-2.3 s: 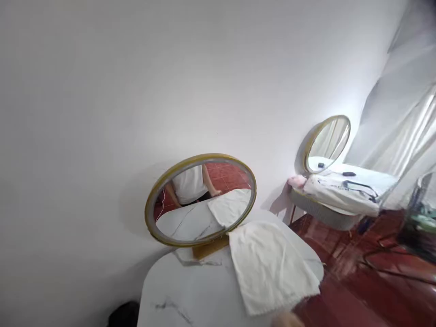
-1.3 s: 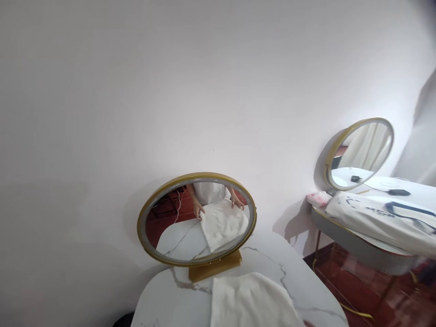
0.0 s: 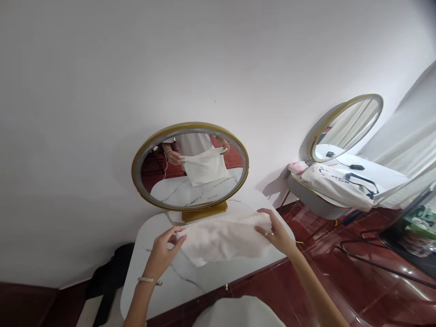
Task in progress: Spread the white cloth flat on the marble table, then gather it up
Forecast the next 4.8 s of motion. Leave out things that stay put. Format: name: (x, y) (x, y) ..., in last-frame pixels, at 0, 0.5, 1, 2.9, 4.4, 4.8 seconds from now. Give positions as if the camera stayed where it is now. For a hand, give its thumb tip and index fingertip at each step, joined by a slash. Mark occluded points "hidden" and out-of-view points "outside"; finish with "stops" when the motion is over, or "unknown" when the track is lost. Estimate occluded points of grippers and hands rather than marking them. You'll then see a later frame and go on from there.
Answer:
white cloth: (223, 238) (216, 256) (208, 247) (259, 233) (251, 208) (251, 210)
left hand: (186, 235)/(183, 233) (177, 247)/(171, 253) (170, 246)/(169, 253) (225, 216)/(224, 206) (239, 196)/(232, 190) (242, 220)/(238, 208)
right hand: (256, 227)/(256, 213) (257, 233)/(256, 234) (250, 222)/(251, 225) unknown

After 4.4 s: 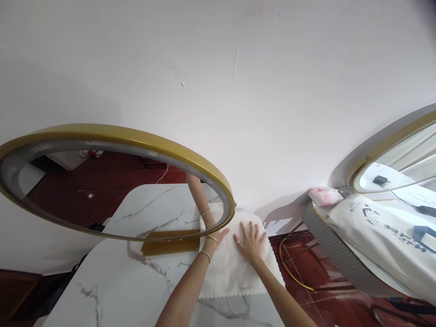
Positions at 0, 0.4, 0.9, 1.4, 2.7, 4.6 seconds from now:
white cloth: (238, 259) (235, 265) (237, 292) (239, 261) (187, 308) (180, 299)
left hand: (229, 227)/(223, 215) (224, 268)/(223, 249) (222, 311)/(221, 288) (230, 268)/(227, 250) (166, 270)/(162, 254) outside/(173, 298)
right hand: (236, 234)/(242, 223) (233, 233)/(237, 220) (252, 305)/(252, 280) (250, 257)/(252, 241) outside/(197, 301) outside/(189, 308)

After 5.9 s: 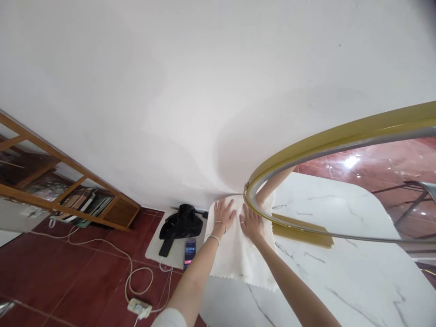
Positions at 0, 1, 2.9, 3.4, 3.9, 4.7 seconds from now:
white cloth: (238, 243) (238, 241) hidden hidden hidden outside
left hand: (234, 210)/(233, 200) (232, 242)/(227, 226) unknown
right hand: (242, 215)/(245, 203) (232, 213)/(233, 202) unknown

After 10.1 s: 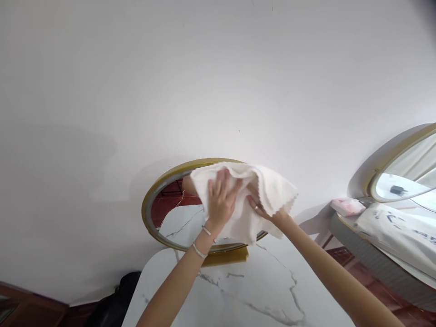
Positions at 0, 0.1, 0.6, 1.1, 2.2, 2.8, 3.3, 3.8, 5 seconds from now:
white cloth: (244, 198) (259, 211) (239, 263) (238, 268) outside (303, 308) outside (282, 297) (277, 284)
left hand: (235, 191)/(243, 176) (248, 207)/(262, 197) (225, 282)/(234, 268) unknown
right hand: (250, 197)/(249, 185) (262, 217)/(260, 204) (252, 272)/(251, 258) (266, 259)/(262, 257) (328, 282)/(324, 286) (375, 301)/(366, 298) (345, 287)/(332, 279) (289, 249)/(284, 238) (284, 283)/(282, 263)

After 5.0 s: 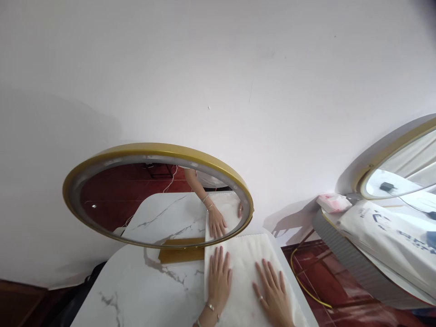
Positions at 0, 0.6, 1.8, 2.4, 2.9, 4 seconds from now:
white cloth: (247, 283) (256, 269) (264, 301) (258, 277) (252, 298) (176, 326)
left hand: (228, 270)/(229, 253) (242, 267)/(242, 251) outside/(256, 301) (252, 299)/(250, 274) (238, 317)/(241, 299) (165, 313)/(168, 291)
right hand: (254, 282)/(255, 261) (260, 251)/(266, 239) (276, 319)/(281, 294) (265, 285)/(270, 267) (267, 319)/(271, 303) outside/(184, 305)

